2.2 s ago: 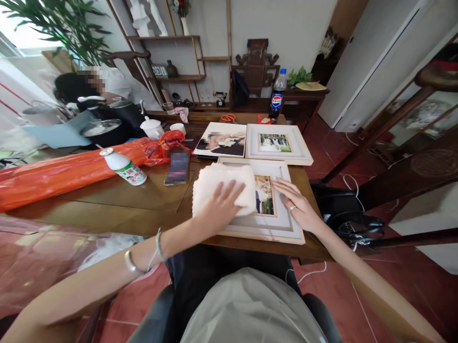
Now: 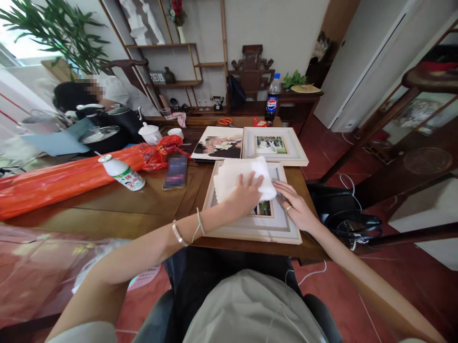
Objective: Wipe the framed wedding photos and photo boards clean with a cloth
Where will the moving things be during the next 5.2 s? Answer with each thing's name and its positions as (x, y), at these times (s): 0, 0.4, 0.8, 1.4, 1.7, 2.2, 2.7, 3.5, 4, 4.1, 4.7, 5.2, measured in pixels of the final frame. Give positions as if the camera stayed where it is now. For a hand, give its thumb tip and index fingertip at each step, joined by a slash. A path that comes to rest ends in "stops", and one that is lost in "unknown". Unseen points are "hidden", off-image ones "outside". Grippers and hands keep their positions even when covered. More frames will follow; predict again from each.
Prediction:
white cloth: (243, 182) (261, 221) (243, 171) (242, 167) (208, 167) (210, 188) (213, 212) (215, 229) (213, 159) (217, 169) (217, 205) (223, 175)
left hand: (256, 197)/(257, 195) (283, 247)/(281, 241) (252, 180)/(258, 178) (248, 180)/(251, 182) (217, 179)/(223, 179) (221, 204)/(224, 203) (229, 231)/(229, 230) (233, 253)/(236, 248) (219, 171)/(222, 174) (223, 178)/(226, 180) (227, 229)/(232, 227) (233, 192)/(237, 189)

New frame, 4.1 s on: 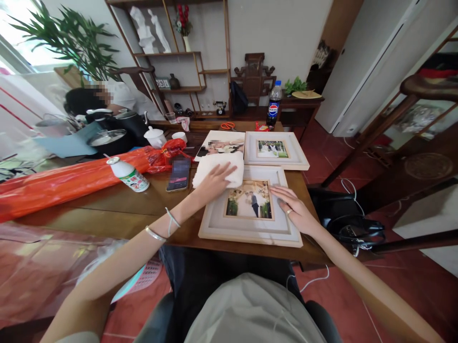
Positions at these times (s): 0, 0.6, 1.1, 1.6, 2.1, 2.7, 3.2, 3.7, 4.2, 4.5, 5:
white cloth: (218, 172) (218, 207) (225, 178) (227, 196) (220, 199) (215, 181) (221, 229) (221, 177) (243, 228) (234, 188) (243, 193)
left hand: (225, 181)/(227, 183) (228, 231)/(233, 230) (234, 195)/(238, 192) (239, 214)/(241, 213) (232, 221)/(235, 219) (230, 192)/(232, 186) (240, 253)/(242, 246) (237, 188)/(235, 184) (266, 257)/(262, 249) (252, 206)/(251, 203) (260, 214)/(256, 213)

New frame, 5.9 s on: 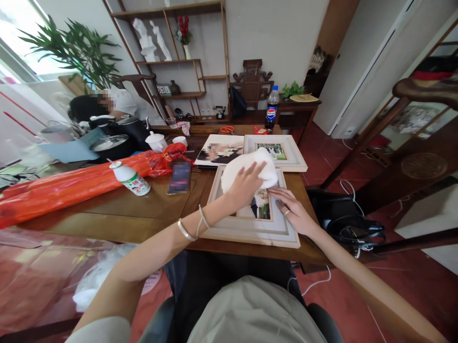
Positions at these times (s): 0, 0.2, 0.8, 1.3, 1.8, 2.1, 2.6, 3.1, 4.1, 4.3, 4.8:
white cloth: (248, 171) (266, 176) (215, 177) (247, 175) (215, 197) (205, 193) (211, 193) (217, 171) (215, 172) (212, 204) (209, 175)
left hand: (250, 187)/(263, 183) (268, 183)/(275, 186) (223, 186)/(232, 188) (251, 189)/(258, 189) (217, 213)/(232, 212) (208, 208)/(223, 207) (223, 206)/(229, 205) (223, 182)/(232, 178) (222, 184)/(229, 184) (226, 218)/(232, 217) (219, 184)/(224, 179)

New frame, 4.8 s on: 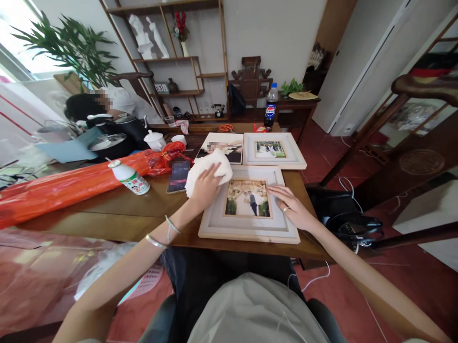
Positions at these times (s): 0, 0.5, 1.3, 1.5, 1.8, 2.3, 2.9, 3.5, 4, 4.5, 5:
white cloth: (208, 173) (216, 220) (214, 226) (215, 210) (218, 169) (242, 223) (242, 200) (247, 206) (265, 168) (220, 174) (225, 215)
left hand: (218, 183)/(224, 177) (230, 241)/(235, 238) (231, 251)/(232, 247) (228, 232)/(233, 229) (230, 184)/(233, 180) (260, 253)/(261, 247) (256, 218)/(258, 216) (267, 227)/(265, 220) (268, 183)/(272, 186) (224, 185)/(234, 185) (237, 236)/(245, 232)

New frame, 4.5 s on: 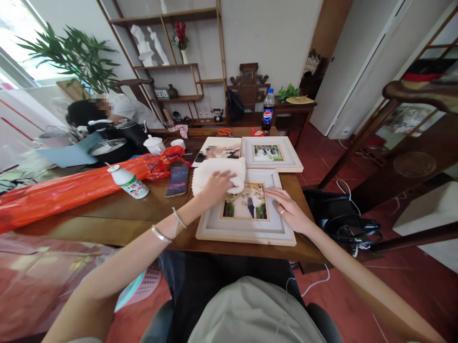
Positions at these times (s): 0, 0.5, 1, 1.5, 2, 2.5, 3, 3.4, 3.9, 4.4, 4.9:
white cloth: (219, 177) (224, 218) (216, 170) (213, 222) (213, 171) (214, 218) (218, 178) (215, 225) (221, 174) (240, 224) (236, 177)
left hand: (223, 188)/(233, 188) (235, 239)/(243, 235) (224, 182)/(231, 177) (226, 244)/(238, 238) (224, 184)/(227, 181) (227, 245)/(230, 242) (231, 194)/(230, 193) (234, 249)/(236, 244) (239, 187)/(236, 186) (263, 250)/(259, 244) (252, 191)/(250, 190)

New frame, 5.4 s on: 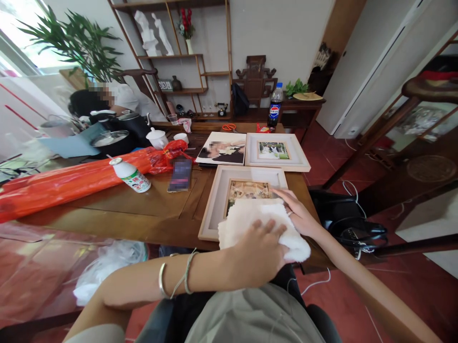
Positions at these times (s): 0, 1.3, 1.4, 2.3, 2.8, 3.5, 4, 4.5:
white cloth: (262, 230) (216, 173) (213, 168) (213, 175) (213, 181) (220, 171) (237, 225) (228, 170)
left hand: (289, 260)/(282, 253) (223, 180)/(231, 182) (217, 173)/(224, 174) (216, 187)/(222, 187) (222, 196)/(228, 194) (228, 182)/(233, 180) (250, 253)/(253, 251) (239, 186)/(243, 184)

